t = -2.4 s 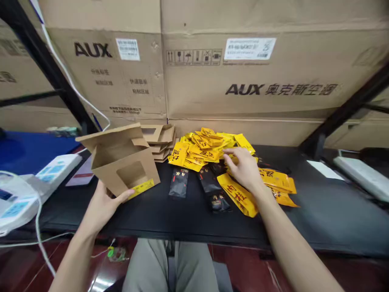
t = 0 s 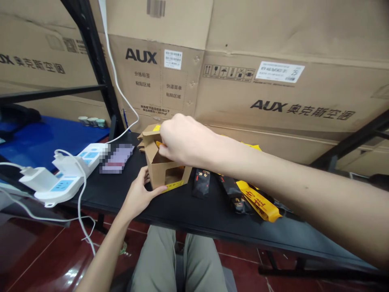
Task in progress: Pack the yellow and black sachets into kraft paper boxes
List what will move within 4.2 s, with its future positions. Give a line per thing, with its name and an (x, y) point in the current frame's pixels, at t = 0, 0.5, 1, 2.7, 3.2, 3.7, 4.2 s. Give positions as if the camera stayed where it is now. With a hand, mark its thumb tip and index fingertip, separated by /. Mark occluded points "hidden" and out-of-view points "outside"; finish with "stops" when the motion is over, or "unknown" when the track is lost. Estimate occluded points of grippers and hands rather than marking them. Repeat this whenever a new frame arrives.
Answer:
open kraft paper box with window: (167, 165) (169, 164) (169, 164) (176, 164) (176, 165) (171, 164) (165, 161)
yellow sachet: (159, 145) (175, 172) hidden (172, 179) stops
right hand: (166, 143)/(163, 144) (156, 160)/(158, 157) unknown

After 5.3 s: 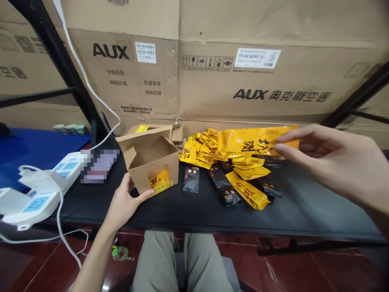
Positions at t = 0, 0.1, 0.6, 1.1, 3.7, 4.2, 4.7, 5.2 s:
yellow sachet: (258, 142) (237, 138) (142, 141) (118, 140) (163, 174) (159, 176) (154, 181) (154, 181)
right hand: (277, 143)/(278, 143) (259, 136)/(260, 135) (152, 116)/(146, 131) (137, 122)/(120, 121) (142, 152)/(149, 157) (192, 162)/(195, 158) (201, 161)/(200, 161) (201, 160)/(199, 157)

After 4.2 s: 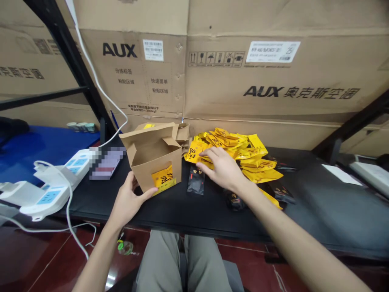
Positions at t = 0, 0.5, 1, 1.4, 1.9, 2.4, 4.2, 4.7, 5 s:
open kraft paper box with window: (154, 161) (150, 163) (149, 163) (150, 163) (152, 163) (155, 163) (159, 167) stops
yellow sachet: (198, 152) (204, 153) (204, 153) (204, 154) (206, 153) (222, 133) (165, 178) stops
left hand: (156, 186)/(145, 171) (155, 187)/(143, 174) (154, 186)/(144, 178) (153, 188)/(144, 179) (154, 188)/(145, 178) (155, 188)/(146, 176) stops
right hand: (198, 163)/(200, 158) (206, 162)/(206, 162) (206, 161)/(204, 158) (208, 160)/(209, 160) (209, 160)/(211, 161) (234, 136)/(238, 136) (127, 165)/(134, 162) unknown

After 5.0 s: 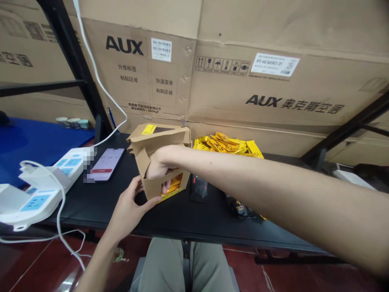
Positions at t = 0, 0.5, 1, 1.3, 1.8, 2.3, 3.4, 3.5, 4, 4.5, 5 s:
open kraft paper box with window: (164, 169) (161, 166) (154, 167) (150, 167) (149, 167) (149, 167) (150, 167) stops
yellow sachet: (173, 185) (168, 183) (164, 183) (160, 183) (159, 182) (160, 183) (161, 183) stops
bunch of yellow sachets: hidden hidden hidden (217, 160) (217, 160) (214, 161) (211, 161) stops
left hand: (160, 193)/(151, 181) (159, 193)/(150, 182) (157, 193)/(145, 181) (156, 192)/(144, 184) stops
right hand: (121, 176)/(129, 174) (211, 123)/(208, 129) (233, 155)/(235, 156) (231, 161)/(233, 164) (228, 164)/(230, 162) (227, 166)/(229, 167) (226, 169)/(229, 169) (225, 169)/(229, 170) (227, 169)/(230, 169) (223, 170)/(227, 168) (222, 172)/(226, 171)

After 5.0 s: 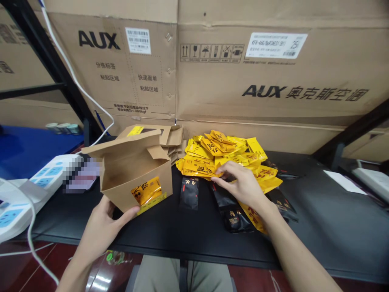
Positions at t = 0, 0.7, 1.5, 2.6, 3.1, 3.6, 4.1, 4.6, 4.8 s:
open kraft paper box with window: (135, 174) (135, 173) (141, 173) (142, 176) (141, 176) (146, 176) (144, 174) (139, 173) (139, 172)
bunch of yellow sachets: (199, 167) (199, 167) (207, 153) (122, 171) (137, 180) (147, 186) (154, 190) (150, 188) (149, 188)
left hand: (138, 203)/(126, 195) (138, 203)/(128, 192) (139, 203)/(131, 189) (138, 202)/(131, 185) (138, 203)/(130, 186) stops
right hand: (212, 177)/(217, 176) (213, 175)/(215, 173) (225, 167)/(231, 166) (132, 167)/(136, 172) unknown

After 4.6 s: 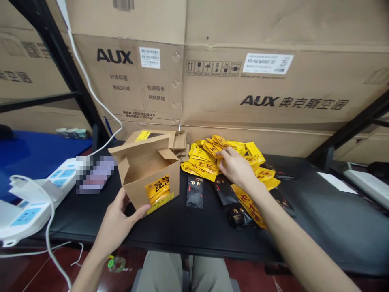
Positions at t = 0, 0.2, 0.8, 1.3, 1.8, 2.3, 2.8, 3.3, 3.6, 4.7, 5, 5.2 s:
open kraft paper box with window: (149, 174) (148, 173) (143, 177) (146, 177) (146, 176) (146, 176) (147, 176) (148, 175) (149, 175) (148, 190) (153, 179) (153, 176)
bunch of yellow sachets: (202, 165) (202, 165) (201, 163) (201, 163) (203, 162) (203, 162) (201, 163) (201, 162) (212, 157) hidden hidden (161, 189)
right hand: (222, 160)/(217, 156) (223, 159)/(219, 158) (215, 167)/(217, 168) (213, 169)/(216, 170) (216, 166)/(217, 164) (220, 165)/(217, 164) (215, 166)/(216, 166) (215, 165)/(217, 165) (226, 159)/(228, 158) unknown

